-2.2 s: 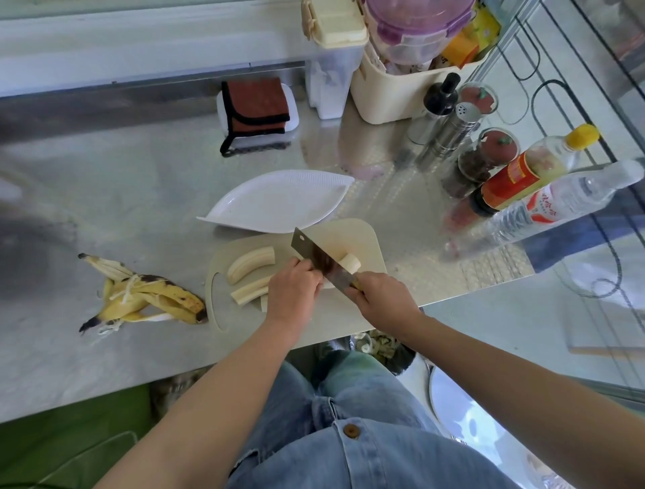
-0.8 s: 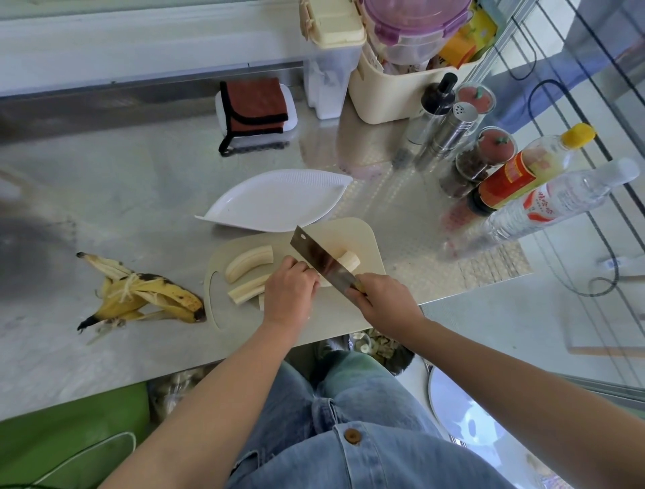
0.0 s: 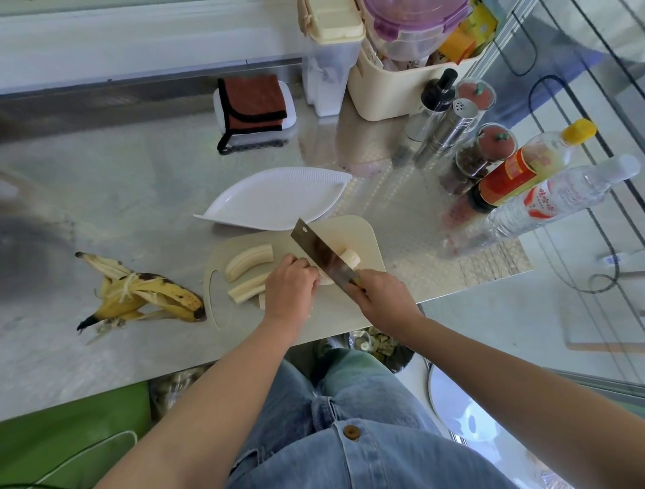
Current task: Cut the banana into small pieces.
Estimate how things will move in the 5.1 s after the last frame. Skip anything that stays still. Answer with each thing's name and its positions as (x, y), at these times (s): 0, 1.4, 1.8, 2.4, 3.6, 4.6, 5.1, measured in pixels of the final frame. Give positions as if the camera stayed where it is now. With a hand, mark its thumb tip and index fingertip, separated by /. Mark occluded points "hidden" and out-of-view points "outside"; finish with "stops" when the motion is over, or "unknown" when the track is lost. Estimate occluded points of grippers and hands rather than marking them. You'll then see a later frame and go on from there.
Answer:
kitchen knife: (329, 258) (328, 265) (329, 263) (327, 265) (327, 265) (334, 268) (362, 278)
peeled banana half: (326, 277) (343, 265) stops
left hand: (308, 289)/(311, 290) (312, 289)/(314, 288) (311, 288)/(314, 287) (316, 282)/(314, 283) (310, 286)/(311, 285) (310, 284)/(308, 280) (287, 280)/(294, 268)
right hand: (348, 282)/(361, 293) (349, 286)/(360, 295) (349, 285)/(362, 295) (346, 287)/(357, 297) (349, 287)/(359, 297) (353, 289)/(371, 302) (384, 279)/(387, 276)

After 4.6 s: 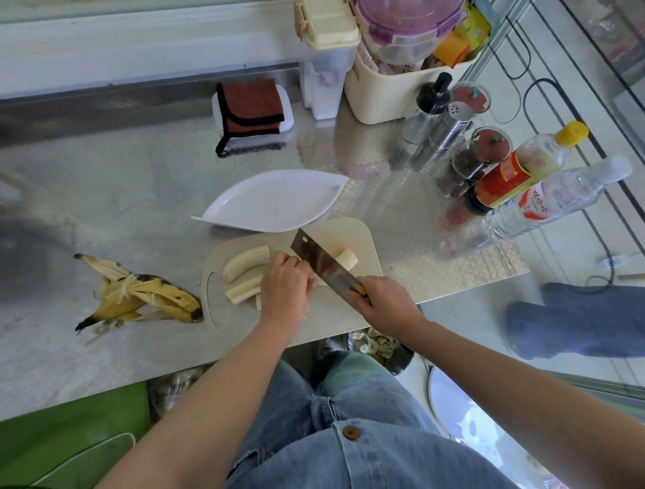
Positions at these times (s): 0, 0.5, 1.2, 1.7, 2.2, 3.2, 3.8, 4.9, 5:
kitchen knife: (331, 269) (358, 279) (353, 263) (352, 251) (347, 254) (339, 249) (345, 246) (340, 248) (338, 243)
peeled banana half: (341, 263) (338, 269) (334, 260) (333, 246) (330, 242) (329, 238) (325, 236) (323, 238) (330, 244)
left hand: (307, 285)/(305, 281) (284, 281)/(291, 269) (284, 275)/(288, 263) (283, 266)/(286, 278) (278, 265)/(285, 262) (277, 260)/(279, 252) (274, 258)/(277, 255) (266, 266)/(276, 257) (258, 268)/(265, 258)
right hand: (349, 290)/(367, 302) (380, 280)/(384, 277) (366, 254)/(365, 248) (366, 241)/(368, 237) (363, 245)/(366, 244) (357, 246)/(363, 246) (360, 237)/(363, 235) (357, 247)/(364, 246) (359, 248)/(371, 250)

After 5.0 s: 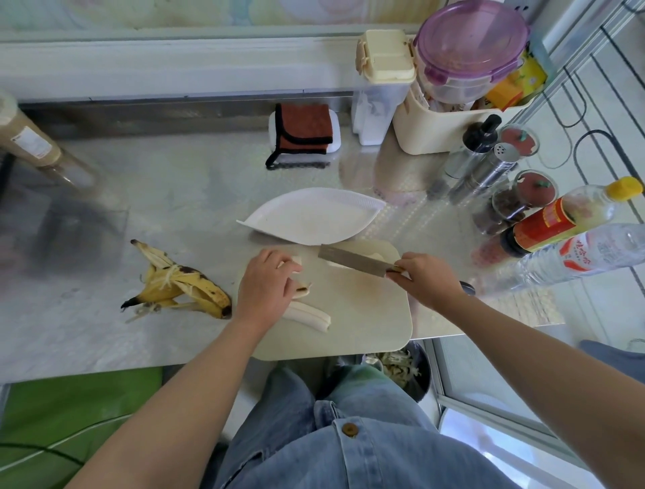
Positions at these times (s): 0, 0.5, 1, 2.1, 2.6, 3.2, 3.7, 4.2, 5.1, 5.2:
kitchen knife: (368, 264) (366, 274) (379, 283) (379, 297) stops
peeled banana half: (304, 315) (319, 319) (345, 301) (358, 307) stops
left hand: (289, 277)/(297, 268) (304, 331)/(311, 317) (344, 306)/(340, 289) (351, 319)/(352, 304) (350, 319)/(350, 306) (350, 321)/(350, 307) (350, 321)/(351, 307) (351, 322)/(350, 303) (349, 321)/(348, 308) (349, 321)/(349, 308)
right hand: (388, 272)/(399, 276) (387, 299)/(410, 311) (397, 311)/(418, 329) (399, 321)/(409, 332) (399, 320)/(408, 329) (399, 321)/(411, 333) stops

